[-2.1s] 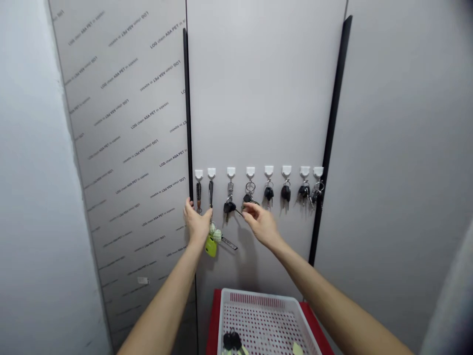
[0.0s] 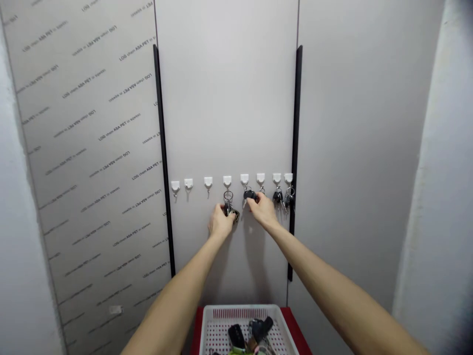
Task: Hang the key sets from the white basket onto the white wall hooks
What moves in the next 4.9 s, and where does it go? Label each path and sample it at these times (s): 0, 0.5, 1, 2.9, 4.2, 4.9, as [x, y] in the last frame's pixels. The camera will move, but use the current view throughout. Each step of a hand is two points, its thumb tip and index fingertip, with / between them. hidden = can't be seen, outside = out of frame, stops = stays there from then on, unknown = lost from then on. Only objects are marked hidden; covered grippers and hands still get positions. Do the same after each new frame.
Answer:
keys with black and yellow helmet charm: [231, 210] [229, 203] [244, 200] hidden hidden hidden
bunch of wide black-headed keys: [250, 196] [250, 185] hidden hidden hidden hidden
bunch of small black and silver keys: [289, 197] [289, 197] [289, 197] [285, 170] hidden hidden
left hand: [232, 212]/[225, 206] [221, 183]/[224, 185] [237, 175]/[238, 179] unknown
right hand: [249, 198]/[249, 197] [252, 188]/[247, 187] [268, 208]/[267, 201] [284, 175]/[286, 176] [248, 233]/[251, 261] [251, 333]/[249, 332]

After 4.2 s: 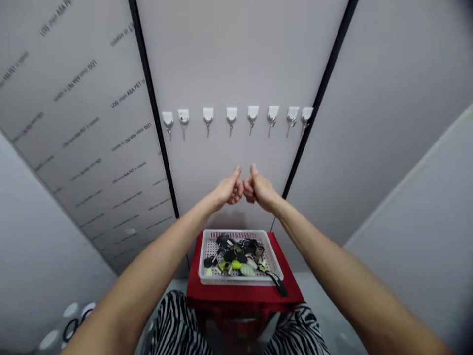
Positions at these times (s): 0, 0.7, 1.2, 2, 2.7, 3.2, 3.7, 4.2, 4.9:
keys with black and yellow helmet charm: hidden hidden hidden [229, 245] [228, 242] [208, 215] [172, 156] stops
left hand: [237, 172]/[240, 197] [227, 248]/[230, 243] [219, 232]/[216, 227] [226, 233]/[226, 230] [219, 223]/[216, 219] [206, 199]/[206, 198] [163, 135]/[163, 136] [160, 140]/[162, 139] [222, 252]/[229, 244]
right hand: [252, 171]/[252, 196] [243, 248]/[241, 247] [238, 244]/[235, 238] [232, 223]/[231, 229] [226, 228]/[228, 229] [208, 194]/[210, 200] [169, 136]/[171, 134] [178, 142]/[176, 141] [233, 254]/[233, 250]

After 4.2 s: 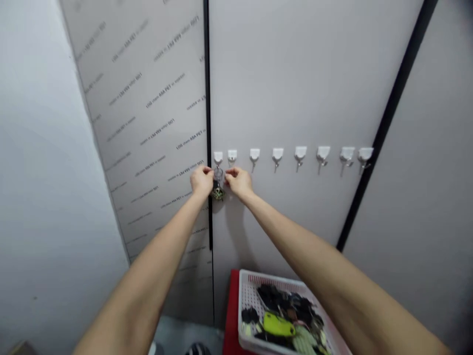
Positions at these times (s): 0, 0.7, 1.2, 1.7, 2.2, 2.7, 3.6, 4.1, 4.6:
black fob with braided leather strap: hidden hidden hidden [269, 259] [269, 271] [232, 186] [233, 195] stops
neon green fob with charms and black strap: [288, 330] [288, 330] [288, 330] [288, 330] [288, 330] [288, 330] [290, 324] [286, 306] [272, 276]
left hand: [211, 172]/[212, 172] [265, 302]/[272, 292] [273, 297]/[278, 290] [260, 257]/[260, 258] [267, 254]/[271, 252] [234, 164]/[236, 168] [279, 328]/[280, 308] [278, 317]/[277, 297] [267, 283]/[260, 265]
right hand: [226, 175]/[224, 173] [280, 309]/[278, 303] [285, 297]/[284, 294] [294, 276]/[289, 272] [263, 244]/[262, 232] [230, 153]/[234, 149] [300, 342]/[290, 321] [300, 320]/[289, 296] [302, 305]/[296, 303]

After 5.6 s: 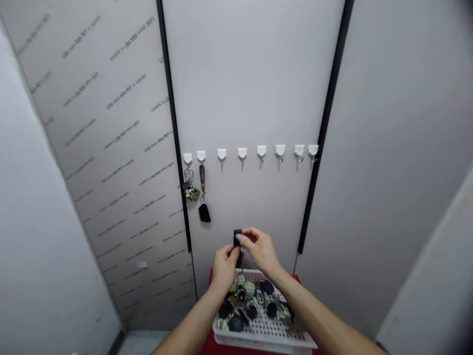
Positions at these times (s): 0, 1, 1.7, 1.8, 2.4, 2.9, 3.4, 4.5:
neon green fob with charms and black strap: [241, 286] [223, 206] [222, 210] stops
keys with silver clip: hidden hidden hidden hidden [263, 289] [259, 280] [247, 277] [242, 182]
left hand: [240, 246]/[243, 256] [223, 174]/[222, 177] [243, 292]/[245, 277] [244, 296]/[246, 281] [237, 291]/[244, 287] [256, 284]/[261, 283] [248, 258]/[252, 259] [244, 264]/[247, 254]
right hand: [239, 235]/[239, 235] [226, 162]/[224, 167] [268, 291]/[262, 282] [271, 298]/[261, 279] [271, 295]/[268, 287] [262, 276]/[268, 276] [251, 268]/[252, 266] [259, 256]/[255, 253]

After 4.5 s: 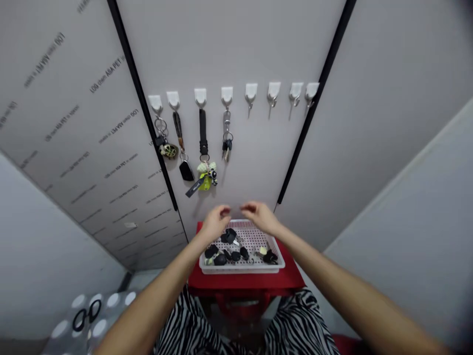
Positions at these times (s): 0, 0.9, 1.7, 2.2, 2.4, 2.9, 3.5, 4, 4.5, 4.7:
keys with oblong black head: hidden hidden [232, 236] [240, 223] [240, 210] [242, 201] [247, 157] [245, 129] [248, 125] [248, 125]
left hand: [227, 216]/[231, 208] [226, 261]/[233, 255] [233, 231]/[231, 228] [240, 227]/[239, 221] [237, 216]/[236, 212] [244, 200]/[242, 195] [242, 150]/[248, 144] [242, 134]/[245, 120] [226, 240]/[233, 232] [226, 239]/[231, 238]
right hand: [242, 208]/[238, 206] [249, 258]/[242, 249] [240, 241]/[234, 240] [244, 217]/[243, 220] [248, 210]/[249, 210] [251, 198]/[246, 197] [260, 138]/[259, 146] [257, 110]/[253, 115] [239, 243]/[234, 238] [241, 242]/[237, 242]

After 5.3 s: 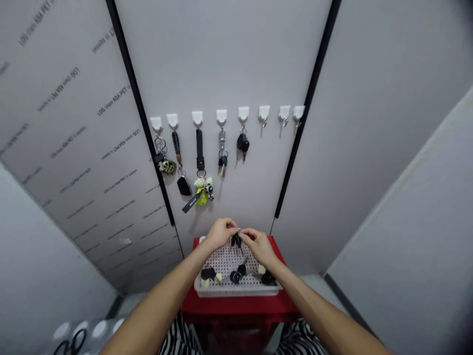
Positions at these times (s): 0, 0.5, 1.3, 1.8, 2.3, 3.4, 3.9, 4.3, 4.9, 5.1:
bunch of wide black-headed keys: [236, 239] [270, 150] [261, 144] stops
bunch of round black-headed keys: [238, 273] [238, 273] [238, 273] [239, 275] [239, 256] [278, 145] stops
bunch of small black and silver keys: [268, 278] [268, 278] [268, 278] [268, 278] [268, 278] [268, 278] [266, 273] [261, 244] [281, 197] [296, 162]
left hand: [237, 231]/[238, 233] [264, 149]/[270, 143] [231, 256]/[233, 250] [233, 285]/[236, 278] [242, 248]/[240, 250] [270, 195]/[272, 185] [262, 282]/[263, 280] [248, 239]/[249, 245] [273, 206]/[272, 196] [293, 180]/[290, 166]
right hand: [240, 236]/[237, 238] [272, 135]/[269, 141] [251, 245]/[245, 243] [242, 283]/[237, 274] [244, 251]/[240, 254] [291, 152]/[288, 149] [274, 278]/[273, 278] [270, 242]/[269, 247] [287, 189]/[287, 193] [302, 155]/[303, 159]

